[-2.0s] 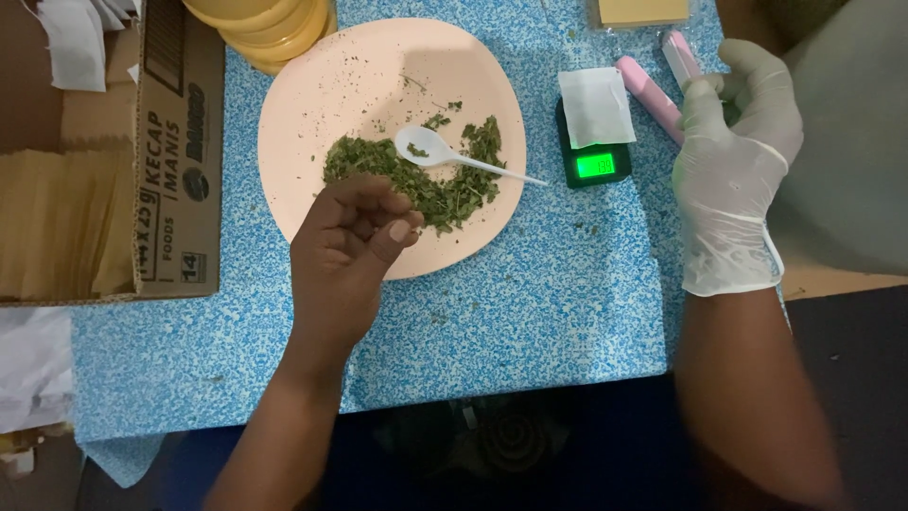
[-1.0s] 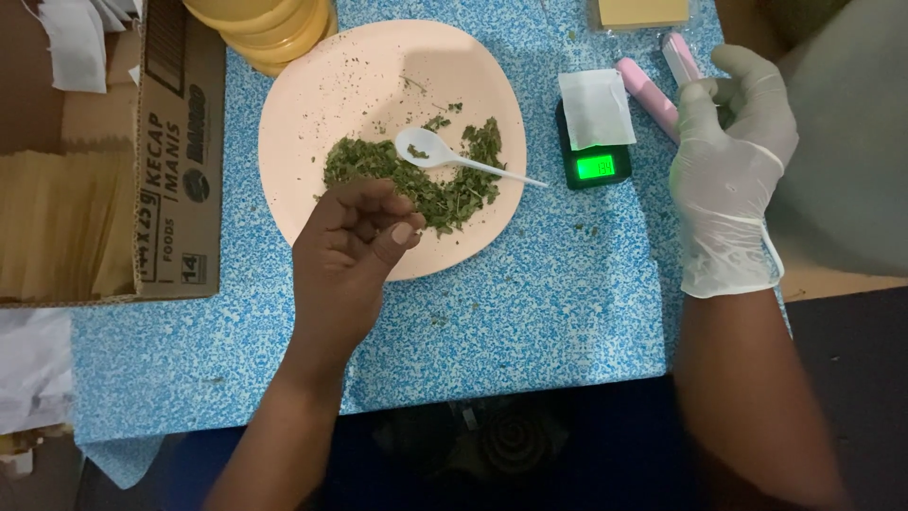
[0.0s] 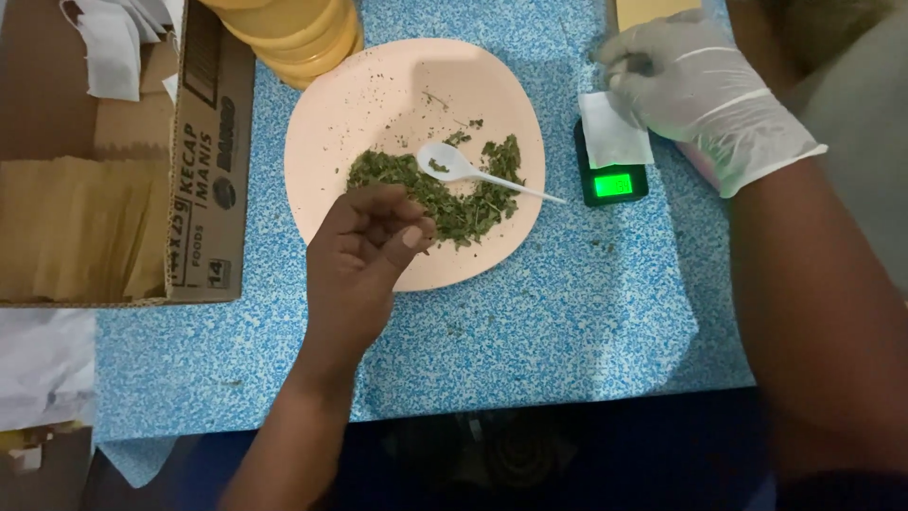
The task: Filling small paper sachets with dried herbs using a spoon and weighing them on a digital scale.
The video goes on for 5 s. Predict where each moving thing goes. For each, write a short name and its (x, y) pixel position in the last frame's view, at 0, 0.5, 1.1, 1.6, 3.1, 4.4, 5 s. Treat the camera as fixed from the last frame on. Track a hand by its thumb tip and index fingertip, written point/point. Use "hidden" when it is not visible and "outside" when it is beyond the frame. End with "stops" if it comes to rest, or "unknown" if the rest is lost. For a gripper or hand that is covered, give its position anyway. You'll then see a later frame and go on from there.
white paper sachet: (616, 131) (615, 134) (609, 112) (285, 234) (301, 249) (290, 234) (303, 232)
white plastic spoon: (472, 172) (472, 172) (472, 172) hidden (354, 168) hidden hidden
left hand: (416, 231)/(403, 193) (409, 229)/(397, 194) (388, 222)/(375, 184) (357, 231)/(342, 183) (314, 220)/(331, 231) (330, 245)/(297, 203) (337, 241)/(313, 206)
right hand: (625, 75)/(601, 60) (621, 89)/(601, 82) (650, 50)/(602, 38) (356, 176)/(308, 119) (431, 108)/(411, 145) (420, 176)/(435, 156) (411, 188)/(422, 170)

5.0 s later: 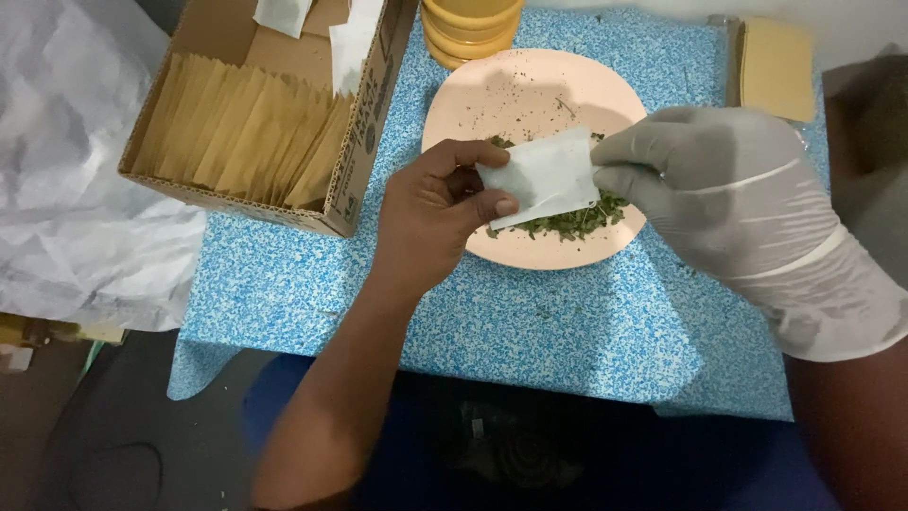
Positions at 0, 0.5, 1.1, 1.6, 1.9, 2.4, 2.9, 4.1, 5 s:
white paper sachet: (541, 176) (538, 173) (538, 175) (536, 175) (534, 174) (532, 173) (523, 165) (550, 182) (679, 180)
white plastic spoon: hidden hidden (604, 167) (610, 165) (610, 162) (614, 159) (622, 142) (568, 167) (568, 167)
left hand: (514, 199)/(503, 163) (509, 197)/(498, 163) (511, 196)/(498, 160) (509, 196)/(495, 163) (507, 197)/(491, 161) (507, 195)/(488, 161) (505, 194)/(489, 129) (541, 191)/(538, 181) (584, 244)/(585, 208)
right hand: (599, 169)/(602, 157) (606, 169)/(606, 151) (626, 168)/(625, 154) (637, 164)/(621, 166) (639, 161)/(627, 159) (648, 154)/(640, 149) (669, 141)/(656, 135) (568, 204)/(579, 185) (701, 198)/(691, 200)

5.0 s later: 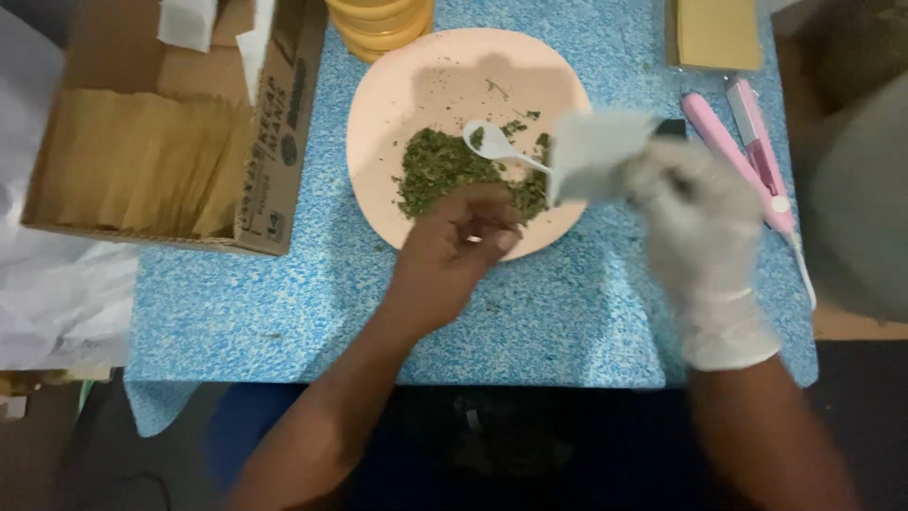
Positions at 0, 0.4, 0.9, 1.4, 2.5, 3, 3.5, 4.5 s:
white paper sachet: (599, 155) (696, 112) (668, 132) stops
left hand: (510, 234)/(510, 195) (486, 218)/(485, 188) (486, 220)/(485, 192) (478, 212)/(477, 187) stops
right hand: (631, 169)/(619, 173) (724, 127)/(717, 123) (696, 138)/(693, 122) (766, 111)/(747, 122) (760, 110)/(748, 131) (756, 120)/(747, 112) (741, 128)/(728, 125) (701, 144)/(705, 116)

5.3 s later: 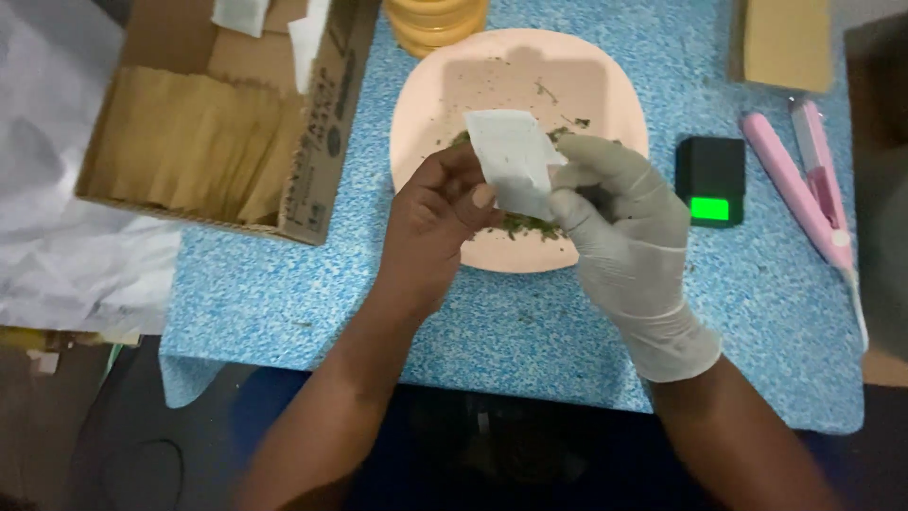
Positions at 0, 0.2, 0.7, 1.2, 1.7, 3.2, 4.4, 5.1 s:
white paper sachet: (512, 160) (456, 172) (418, 165) (425, 168) (431, 172) (441, 176) (496, 212) (495, 210)
white plastic spoon: (540, 158) (540, 158) (546, 151) (555, 147) (565, 153) (566, 158) (558, 165) (568, 149)
left hand: (485, 190)/(483, 148) (448, 169)/(447, 152) (401, 164)/(399, 145) (409, 167)/(389, 137) (417, 170)/(399, 145) (424, 175)/(408, 148) (476, 208)/(480, 178) (476, 207)/(478, 180)
right hand: (555, 197)/(573, 146) (508, 203)/(518, 151) (552, 159)/(567, 160) (579, 160)/(571, 148) (585, 163)/(585, 154) (588, 171)/(585, 159) (593, 181)/(584, 164) (593, 164)/(587, 148)

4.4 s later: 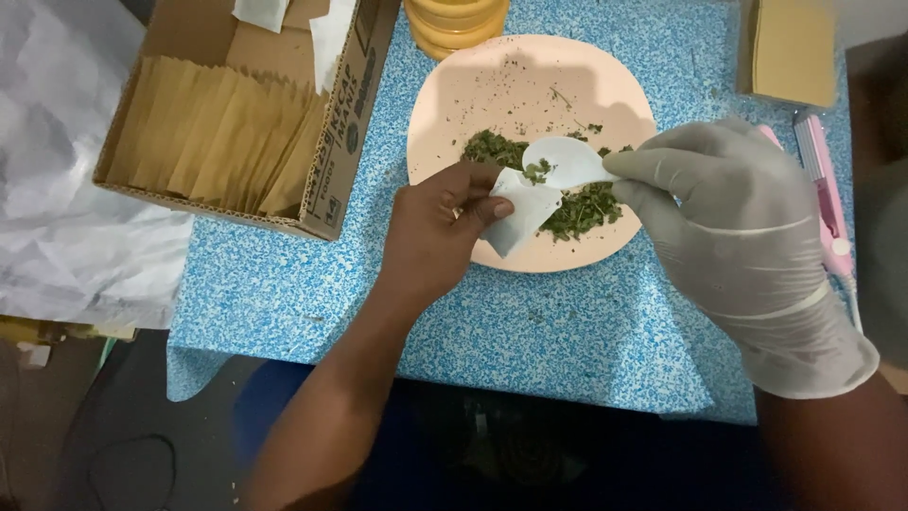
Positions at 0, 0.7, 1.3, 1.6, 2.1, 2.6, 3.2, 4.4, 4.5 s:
white paper sachet: (519, 209) (518, 207) (491, 174) (495, 177) (510, 187) (511, 188) (515, 191) (569, 232) (598, 245)
left hand: (500, 204)/(504, 176) (499, 204)/(502, 177) (472, 171)/(465, 165) (479, 175)/(462, 160) (493, 184)/(479, 170) (493, 185)/(480, 170) (496, 189)/(481, 170) (550, 230)/(550, 217) (580, 242)/(570, 230)
right hand: (619, 180)/(611, 164) (616, 164)/(610, 150) (600, 165)/(600, 147) (768, 172)/(760, 130) (769, 193)/(752, 147) (768, 193)/(750, 150) (818, 199)/(812, 152) (724, 220)/(736, 176) (678, 233)/(675, 196)

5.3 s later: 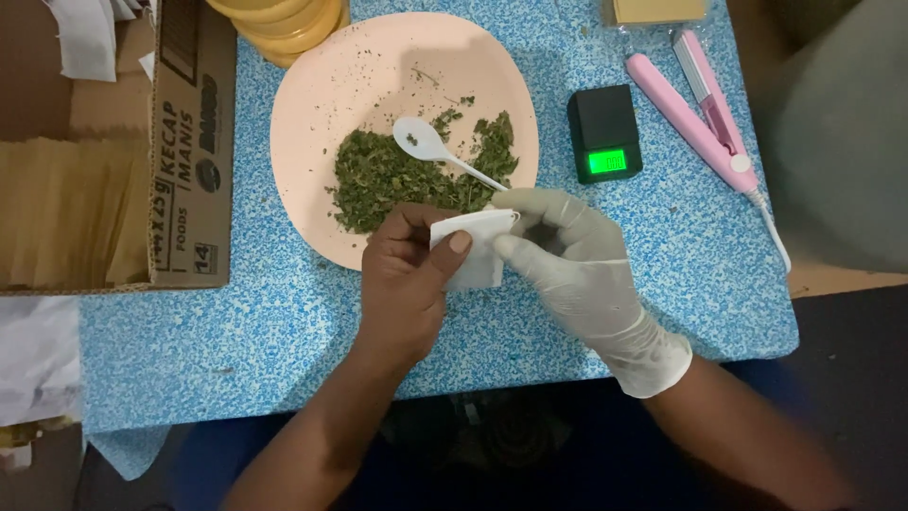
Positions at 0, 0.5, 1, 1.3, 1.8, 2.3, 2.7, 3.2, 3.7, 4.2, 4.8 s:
white paper sachet: (474, 246) (585, 148) (616, 108) (615, 106) (613, 109) (613, 109) (613, 109) (613, 109) (613, 109) (613, 109) (620, 84)
left hand: (462, 239)/(454, 224) (468, 245)/(454, 207) (452, 235)/(444, 199) (450, 237)/(445, 200) (447, 237)/(442, 200) (452, 239)/(443, 200) (451, 237)/(444, 203) (451, 237)/(446, 200) (450, 235)/(442, 202) stops
right hand: (500, 242)/(499, 202) (612, 128)/(602, 122) (633, 94)/(635, 85) (642, 87)/(638, 76) (690, 59)/(673, 49) (682, 45)/(676, 52) (682, 44)/(671, 61) (683, 45)/(669, 63) (644, 76)/(660, 80) (652, 113)/(653, 79) (656, 97)/(662, 54)

